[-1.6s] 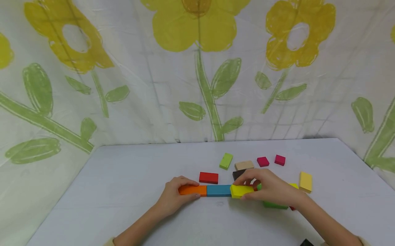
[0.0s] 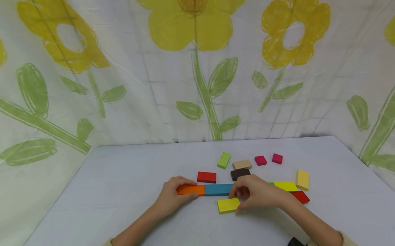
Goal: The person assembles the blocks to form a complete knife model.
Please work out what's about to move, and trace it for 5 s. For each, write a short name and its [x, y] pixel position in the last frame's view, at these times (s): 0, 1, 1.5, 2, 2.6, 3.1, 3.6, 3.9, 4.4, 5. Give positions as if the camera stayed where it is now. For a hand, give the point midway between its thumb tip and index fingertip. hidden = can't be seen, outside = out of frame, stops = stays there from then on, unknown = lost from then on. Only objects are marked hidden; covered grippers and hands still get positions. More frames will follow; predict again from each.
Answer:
right hand: [230, 205] [230, 201] [230, 201] [230, 200] [230, 199] [239, 194] [258, 194] [265, 196] [270, 200] [268, 206]

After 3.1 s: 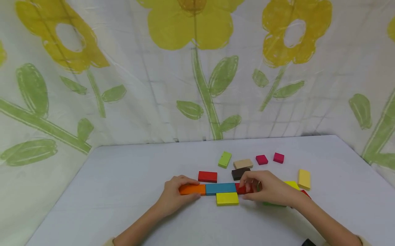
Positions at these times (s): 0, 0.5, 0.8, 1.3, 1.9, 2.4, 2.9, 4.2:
green block: [274, 203] [274, 203] [274, 203] [274, 200] [275, 204] [273, 204] [263, 198] [230, 209]
right hand: [240, 194] [259, 194] [266, 195] [271, 200] [270, 206] [269, 204] [257, 199] [224, 208]

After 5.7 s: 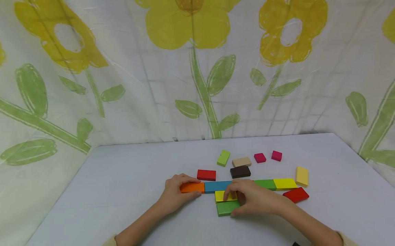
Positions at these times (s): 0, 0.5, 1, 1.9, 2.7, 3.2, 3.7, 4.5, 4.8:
red block: [296, 195] [296, 195] [296, 195] [296, 195] [296, 197] [296, 200] [293, 202] [251, 199] [238, 204]
right hand: [224, 208] [225, 208] [225, 207] [278, 195] [299, 196] [298, 202] [294, 203] [250, 199] [236, 204]

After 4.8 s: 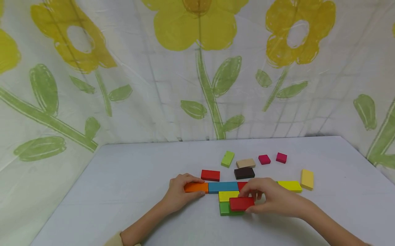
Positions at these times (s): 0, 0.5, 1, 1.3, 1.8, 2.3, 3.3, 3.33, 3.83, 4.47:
red block: [242, 204] [235, 216] [234, 220] stops
left hand: [203, 188] [203, 187] [203, 187] [203, 188] [203, 187] [202, 187] [221, 207] [221, 207] [223, 211] unknown
right hand: [240, 204] [233, 215] [231, 222] [231, 224] [230, 223] [230, 222] [255, 187] [257, 184] [295, 164] [304, 174]

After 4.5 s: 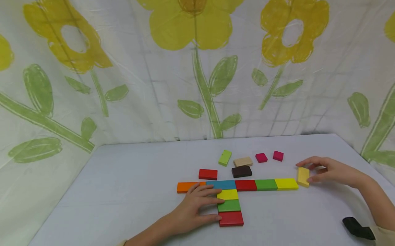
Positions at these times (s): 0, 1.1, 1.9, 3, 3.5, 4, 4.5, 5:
pale yellow block: [303, 176] [305, 175] [278, 170] [250, 194] stops
right hand: [300, 172] [305, 175] [277, 171] [248, 195] stops

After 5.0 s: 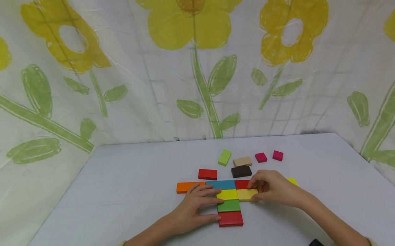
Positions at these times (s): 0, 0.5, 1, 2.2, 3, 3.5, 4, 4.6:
red block: [207, 174] [207, 174] [207, 174] [214, 174] [240, 186] [249, 197] [253, 202] [252, 204]
right hand: [246, 195] [241, 180] [217, 171] [211, 175] [236, 189] [248, 198] [251, 204] [249, 206]

